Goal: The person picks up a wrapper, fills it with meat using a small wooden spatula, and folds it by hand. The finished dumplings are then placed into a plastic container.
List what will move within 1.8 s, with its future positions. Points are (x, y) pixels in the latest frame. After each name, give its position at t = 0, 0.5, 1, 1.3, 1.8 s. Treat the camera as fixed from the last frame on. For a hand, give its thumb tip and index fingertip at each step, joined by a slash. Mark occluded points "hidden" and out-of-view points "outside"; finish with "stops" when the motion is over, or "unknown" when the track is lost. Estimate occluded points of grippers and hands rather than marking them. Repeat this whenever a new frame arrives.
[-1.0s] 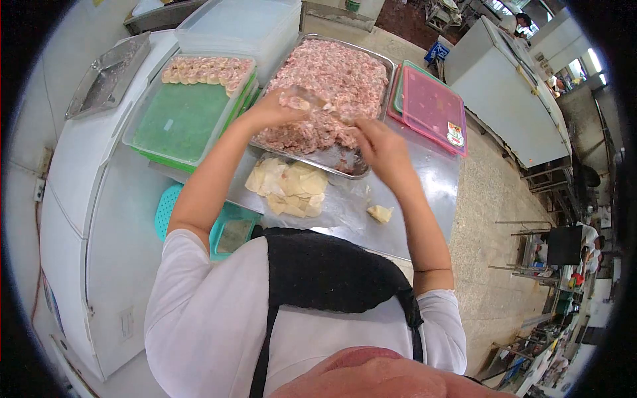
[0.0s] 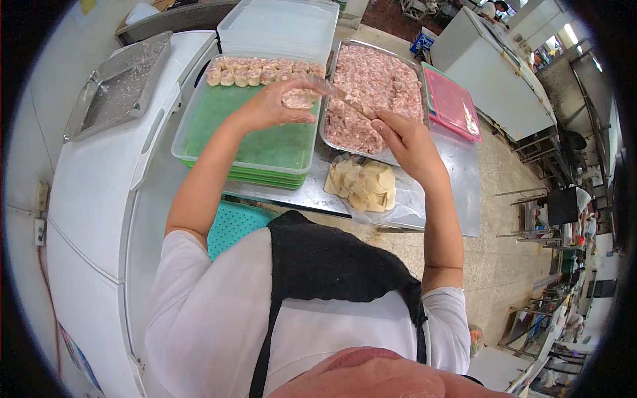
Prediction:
meat-filled dumpling: (298, 99) (268, 89) (289, 91) (300, 92) (300, 92)
small wooden spatula: (357, 107) (398, 126) (408, 144) (434, 151) (431, 161)
left hand: (315, 118)/(307, 92) (272, 98)/(270, 79) (305, 95)/(303, 60) (322, 103)/(322, 72) (369, 174)/(365, 170)
right hand: (374, 126)/(372, 114) (403, 152)/(397, 144) (421, 167)/(410, 168) (453, 151)/(457, 156) (442, 158)/(441, 159)

